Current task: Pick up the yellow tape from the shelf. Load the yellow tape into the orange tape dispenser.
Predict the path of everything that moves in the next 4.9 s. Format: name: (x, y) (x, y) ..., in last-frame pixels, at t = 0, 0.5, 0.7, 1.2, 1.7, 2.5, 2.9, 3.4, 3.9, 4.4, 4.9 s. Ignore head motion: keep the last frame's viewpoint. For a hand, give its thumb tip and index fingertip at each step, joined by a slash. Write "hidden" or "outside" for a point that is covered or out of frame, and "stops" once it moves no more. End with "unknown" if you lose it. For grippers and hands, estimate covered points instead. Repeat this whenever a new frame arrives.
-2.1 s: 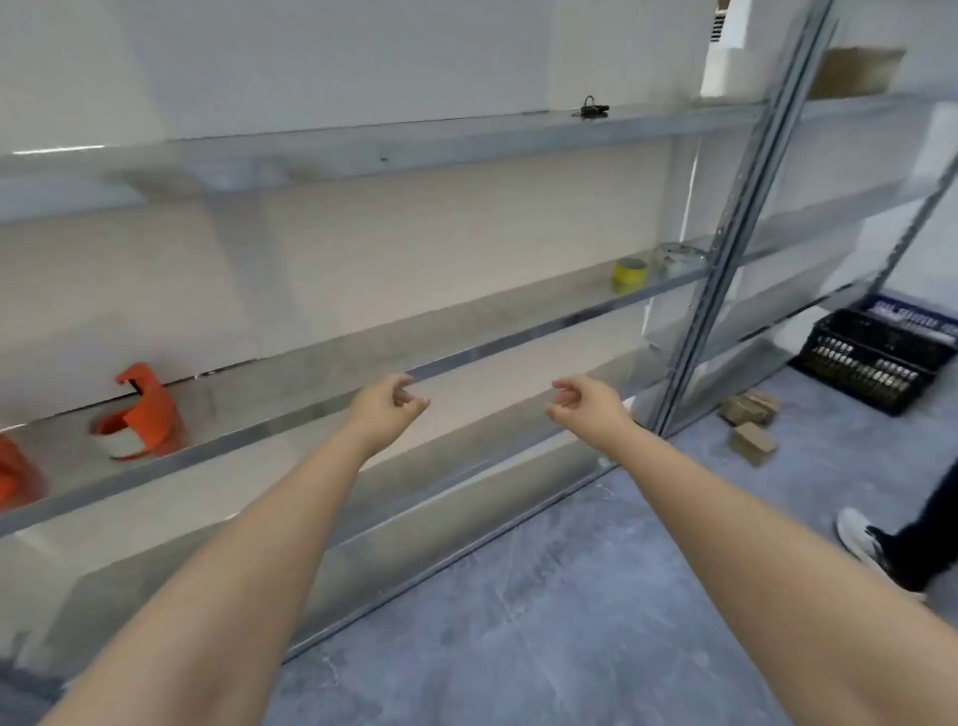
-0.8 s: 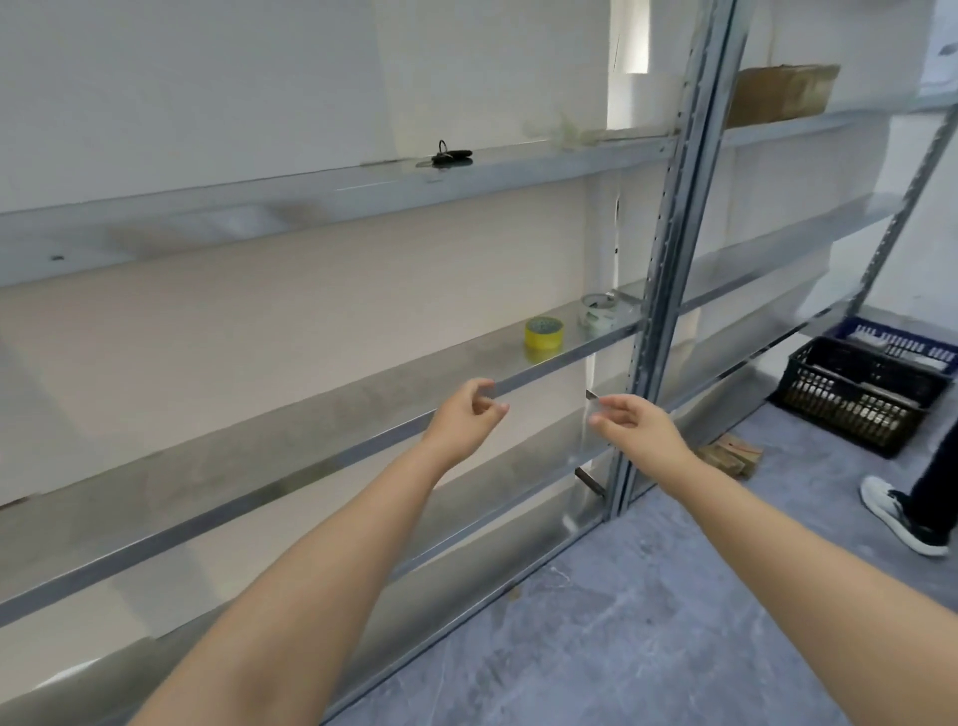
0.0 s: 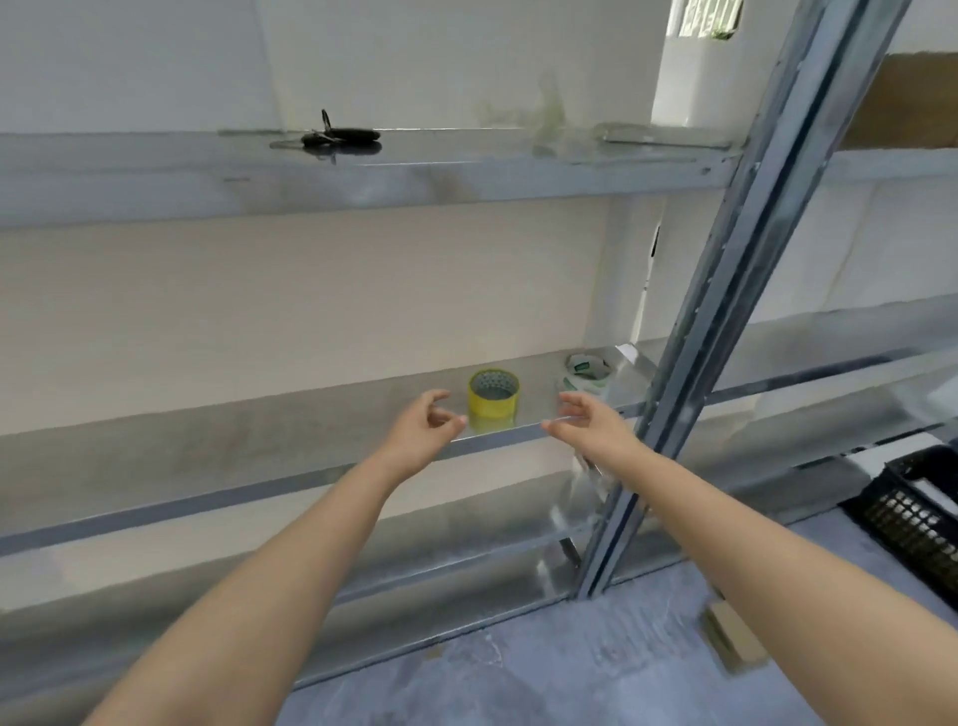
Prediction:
yellow tape roll: (493, 394) (493, 394) (492, 394) (474, 377) (351, 417) outside outside outside outside outside outside
left hand: (463, 419)/(449, 398) (475, 416)/(448, 388) (498, 410)/(461, 389) (492, 386)/(452, 369) (383, 426)/(333, 414) outside outside outside outside outside outside
right hand: (541, 418)/(557, 391) (503, 413)/(516, 376) (496, 409)/(510, 373) (484, 390)/(478, 356) (370, 440)/(345, 400) outside outside outside outside outside outside

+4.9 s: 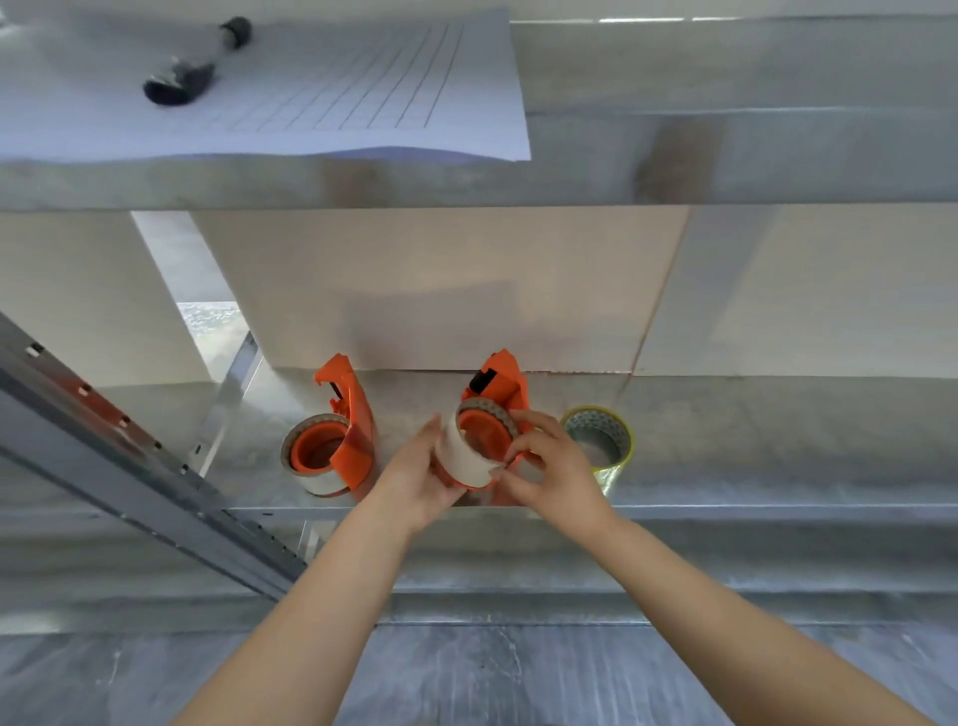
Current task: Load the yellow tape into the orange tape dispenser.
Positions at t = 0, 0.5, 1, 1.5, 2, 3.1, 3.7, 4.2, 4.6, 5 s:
yellow tape roll: (597, 440) (597, 440) (597, 440) (597, 440) (561, 408) (462, 438) (467, 459) (475, 471) (468, 453) (462, 474)
orange tape dispenser: (494, 416) (479, 414) (458, 406) (460, 431) (469, 445) (492, 390) (489, 399) (486, 408) (491, 447) (489, 460)
whitish used-up tape roll: (476, 442) (522, 389) (588, 372) (577, 396) (581, 425) stops
left hand: (443, 416)/(475, 428) (420, 382)/(466, 379) (400, 377)/(429, 386) (398, 405)/(436, 418) (407, 396)/(466, 433) (491, 473)/(481, 446) (491, 500)/(479, 467) (497, 506)/(488, 475) (494, 487)/(485, 479) (499, 477)/(479, 492)
right hand: (493, 472)/(505, 461) (546, 384)/(555, 387) (597, 383)/(590, 375) (586, 408)/(576, 381) (568, 418)/(567, 408) (486, 448)/(457, 449) (492, 425)/(477, 444) (484, 414)/(489, 438) (494, 367)/(490, 382) (531, 277)/(525, 297)

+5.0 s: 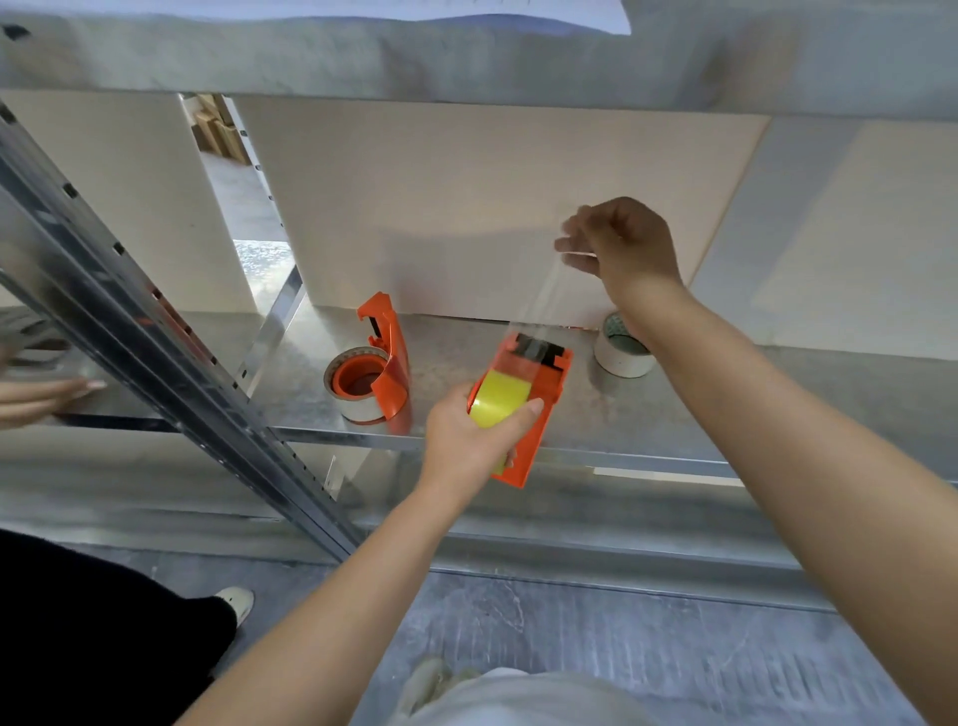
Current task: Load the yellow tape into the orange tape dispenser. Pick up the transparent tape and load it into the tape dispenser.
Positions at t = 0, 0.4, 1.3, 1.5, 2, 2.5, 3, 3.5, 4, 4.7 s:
yellow tape roll: (500, 400) (518, 406) (477, 399) (495, 395) (495, 399) (472, 387) (472, 387) (472, 387) hidden hidden
orange tape dispenser: (522, 397) (531, 380) (490, 370) (504, 369) (505, 376) (484, 367) (484, 367) (484, 367) hidden hidden
whitish used-up tape roll: (624, 346) (624, 346) (624, 346) (624, 346) (624, 346) (650, 330) (663, 321) (822, 311) outside outside
left hand: (537, 404)/(516, 416) (557, 413)/(530, 413) (445, 357)/(459, 373) (457, 362)/(476, 377) (456, 369)/(461, 385) (562, 330)/(562, 311) (636, 361)/(637, 325) (773, 349)/(748, 320) outside outside
right hand: (584, 212)/(578, 230) (577, 271)/(570, 287) (519, 373)/(501, 384) (528, 367)/(515, 361) (534, 364)/(523, 360) (621, 353)/(655, 342) (621, 369)/(649, 336) (758, 347)/(801, 330) outside outside

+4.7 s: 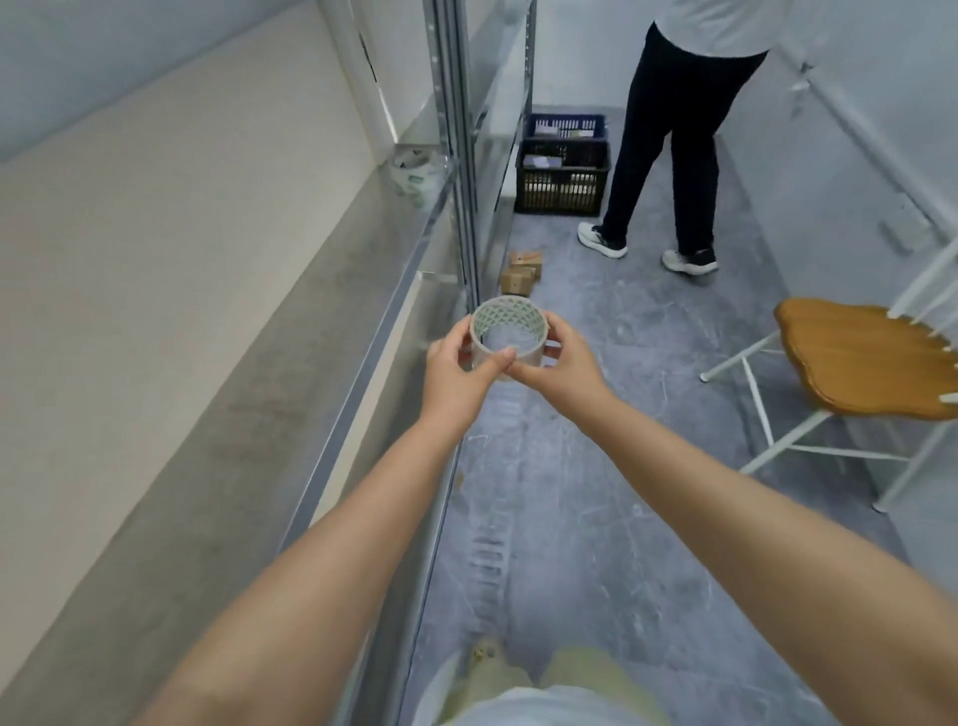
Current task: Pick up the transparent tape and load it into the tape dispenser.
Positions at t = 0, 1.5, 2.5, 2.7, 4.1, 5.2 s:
whitish used-up tape roll: (507, 334) (416, 169) (391, 190) (391, 190) hidden hidden
transparent tape roll: (415, 169) (415, 169) (411, 170) (413, 159) (560, 398) outside
left hand: (511, 351)/(490, 317) (439, 183)/(401, 172) (431, 178)/(419, 177) (429, 156)/(418, 159) (583, 379)/(591, 375) unknown
right hand: (496, 358)/(519, 318) (432, 186)/(422, 163) (434, 163)/(418, 156) (430, 151)/(420, 145) (601, 363)/(526, 396) unknown

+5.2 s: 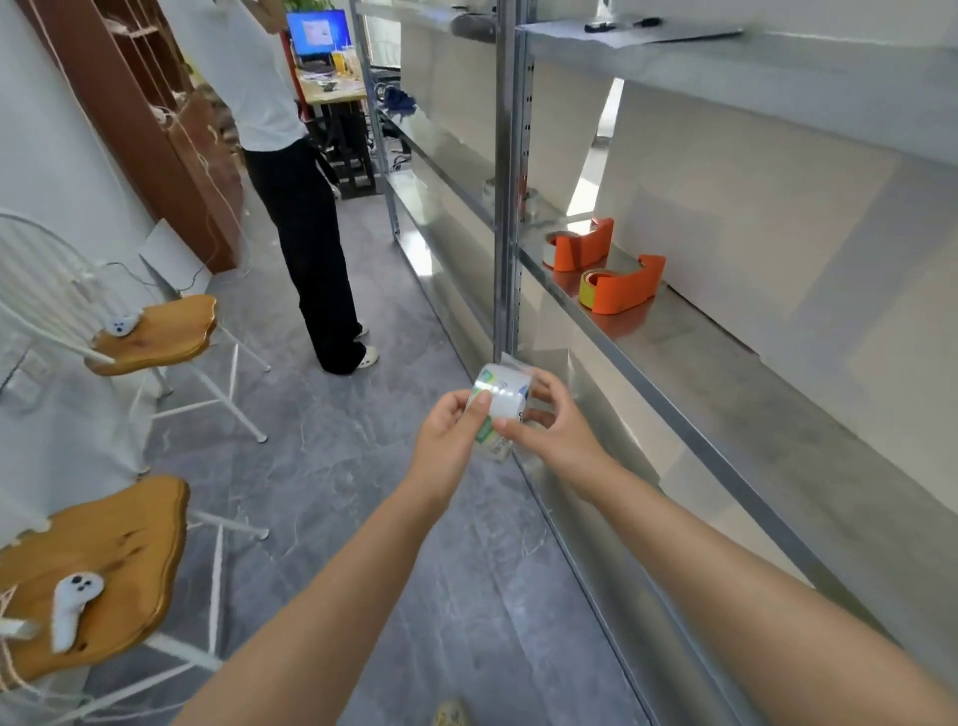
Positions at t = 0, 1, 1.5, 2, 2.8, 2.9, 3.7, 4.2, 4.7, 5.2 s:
orange tape dispenser: (579, 245) (579, 245) (579, 245) (579, 245) (579, 245) (579, 245) (578, 246) (595, 216) (662, 239) (667, 237)
whitish used-up tape roll: (554, 250) (554, 250) (554, 250) (554, 250) (554, 250) (554, 250) (560, 248) (571, 219) (634, 234) (704, 214)
transparent tape roll: (501, 395) (528, 248) (552, 234) (648, 269) (662, 329) stops
left hand: (487, 395)/(495, 406) (516, 247)/(521, 254) (538, 231)/(543, 237) (625, 266)/(637, 266) (636, 317)/(662, 309) (639, 276)/(665, 263) (539, 246)/(546, 234) (560, 205)/(566, 227) (625, 218)/(650, 239) (640, 215)/(652, 217)
right hand: (493, 423)/(515, 374) (520, 254)/(540, 232) (532, 231)/(573, 227) (615, 276)/(675, 267) (623, 318)/(712, 325) (635, 294)/(727, 290) (553, 255)/(575, 241) (561, 232)/(571, 228) (614, 246)/(622, 246) (704, 226)/(702, 226)

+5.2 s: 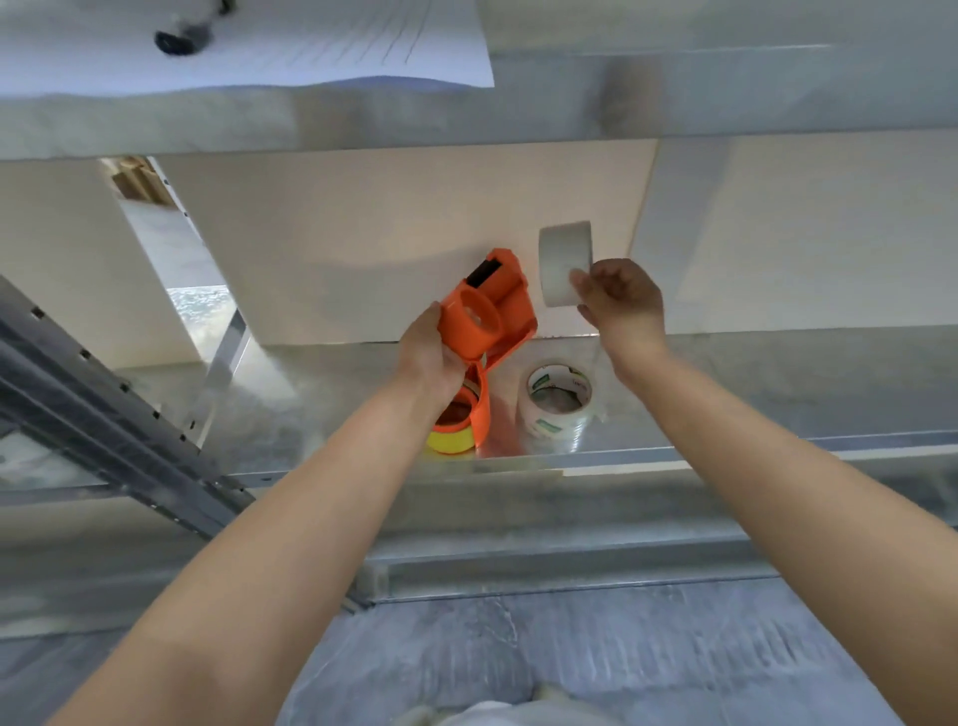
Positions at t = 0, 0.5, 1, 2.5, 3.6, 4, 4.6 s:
orange tape dispenser: (486, 307) (427, 312) (427, 324) (423, 303) (395, 279) (420, 276) (421, 368)
whitish used-up tape roll: (566, 263) (542, 326) (543, 321) (500, 378) stops
transparent tape roll: (555, 401) (555, 401) (555, 401) (451, 293) (429, 332) (439, 329) (400, 376)
left hand: (439, 307)/(465, 301) (380, 315)/(402, 305) (380, 328)/(402, 317) (371, 262)/(434, 277) (466, 372)/(400, 331) (481, 382)/(421, 334) (439, 400)/(406, 384)
right hand: (572, 275)/(587, 280) (558, 336)/(556, 327) (555, 336)/(560, 332) (485, 353)/(484, 337) (424, 274)/(414, 285) (430, 264)/(418, 264) (449, 186)/(451, 192)

